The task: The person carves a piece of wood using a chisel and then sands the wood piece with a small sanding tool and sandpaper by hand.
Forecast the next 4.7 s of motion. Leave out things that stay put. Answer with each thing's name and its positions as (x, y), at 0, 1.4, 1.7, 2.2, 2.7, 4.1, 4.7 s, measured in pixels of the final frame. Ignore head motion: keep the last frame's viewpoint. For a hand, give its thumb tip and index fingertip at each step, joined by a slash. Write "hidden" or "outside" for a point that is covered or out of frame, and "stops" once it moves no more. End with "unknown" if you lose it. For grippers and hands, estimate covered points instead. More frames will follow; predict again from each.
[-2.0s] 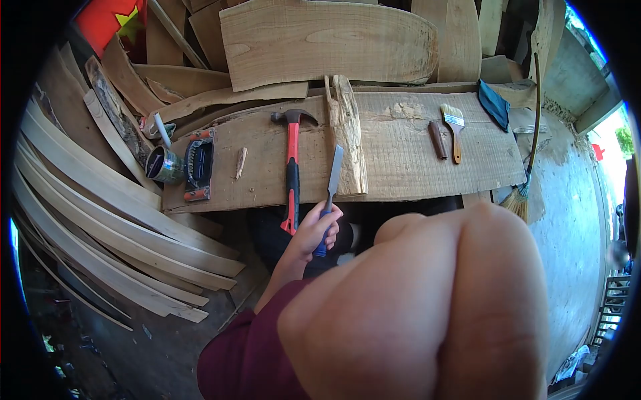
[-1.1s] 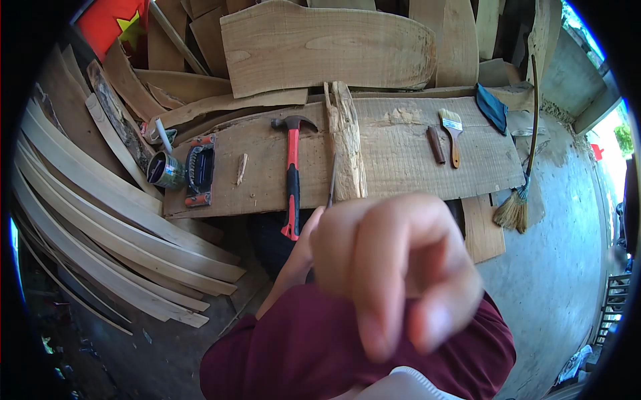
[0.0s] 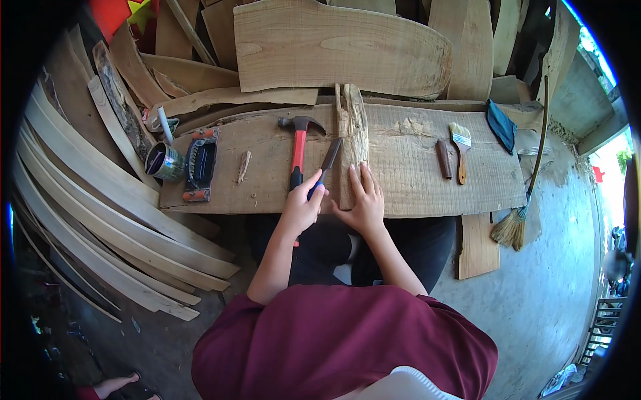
blue-handled chisel: (320, 177) (325, 147) (326, 147) (323, 151) (321, 146) (330, 143) (328, 142)
left hand: (323, 189)/(320, 171) (327, 154)/(326, 143) (329, 153)/(328, 141) (324, 157)/(323, 148) (320, 149)/(320, 142) (331, 145)/(330, 134) (329, 145)/(327, 135)

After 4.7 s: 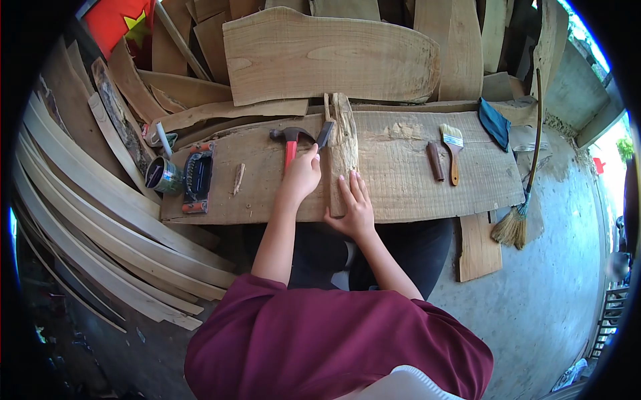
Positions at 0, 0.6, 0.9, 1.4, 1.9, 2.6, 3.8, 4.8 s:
blue-handled chisel: (317, 151) (314, 169) (323, 156) (324, 149) (324, 145) (324, 149) (324, 149) (340, 183)
left hand: (317, 154)/(316, 144) (316, 176)/(315, 164) (325, 164)/(322, 153) (326, 158)/(322, 146) (326, 152)/(322, 143) (327, 157)/(322, 146) (326, 155)/(322, 144) (336, 192)/(323, 168)
right hand: (328, 209)/(342, 176) (328, 210)/(342, 176) (327, 209)/(341, 177) (327, 209)/(341, 176) (327, 209)/(340, 176) (327, 209)/(341, 176) (329, 208)/(341, 177) (345, 194)/(347, 191)

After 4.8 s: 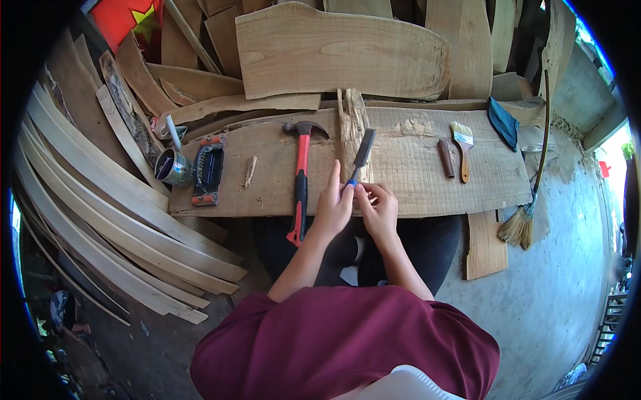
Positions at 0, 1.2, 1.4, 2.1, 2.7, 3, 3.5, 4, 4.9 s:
blue-handled chisel: (354, 177) (377, 165) (378, 162) (375, 163) (371, 159) (372, 164) (368, 163) (368, 159) (362, 144)
left hand: (349, 186)/(337, 162) (372, 190)/(369, 168) (371, 189)/(370, 169) (371, 189)/(369, 171) (370, 193)/(368, 173) (371, 192)/(368, 173) (372, 197)/(369, 174) (372, 196)/(367, 172) (370, 189)/(366, 169)
right hand: (358, 188)/(360, 185) (379, 173)/(377, 158) (381, 167)/(376, 154) (378, 168)/(374, 155) (373, 164)/(370, 152) (373, 169)/(371, 155) (368, 167)/(368, 154) (369, 163)/(368, 150) (358, 149)/(362, 135)

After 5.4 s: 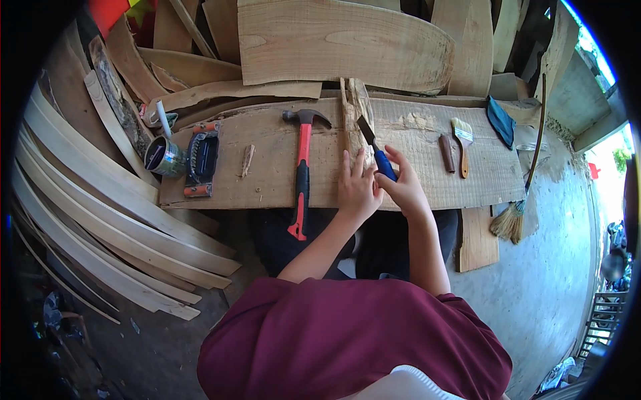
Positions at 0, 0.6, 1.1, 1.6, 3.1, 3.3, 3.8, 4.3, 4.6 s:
right hand: (375, 175)/(383, 150) (383, 169)/(393, 151) (384, 166)/(392, 156) (383, 164)/(391, 153) (380, 168)/(388, 155) (375, 159)/(383, 148) (369, 154)/(379, 144) (372, 153)/(380, 143) (381, 166)/(388, 153)

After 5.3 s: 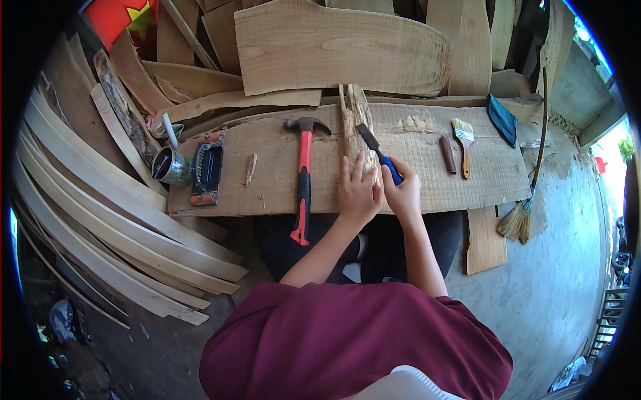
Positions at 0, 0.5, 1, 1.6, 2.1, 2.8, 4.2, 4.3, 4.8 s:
right hand: (384, 167)/(389, 158) (387, 169)/(388, 157) (382, 176)/(384, 160) (373, 165)/(374, 149) (377, 177)/(378, 159) (373, 166)/(373, 152) (381, 170)/(387, 163) (380, 171)/(385, 160) (381, 168)/(384, 156)

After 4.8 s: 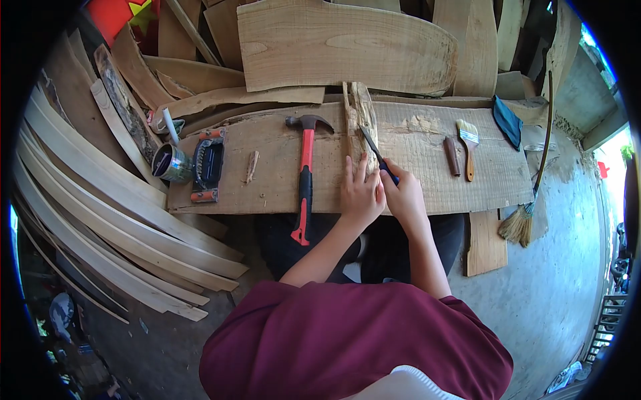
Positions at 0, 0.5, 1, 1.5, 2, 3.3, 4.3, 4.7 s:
right hand: (384, 169)/(388, 157) (381, 167)/(384, 158) (380, 161)/(383, 152) (381, 160)/(383, 151) (378, 157)/(381, 149) (381, 161)/(385, 153) (383, 159)/(386, 148) (385, 169)/(388, 157)

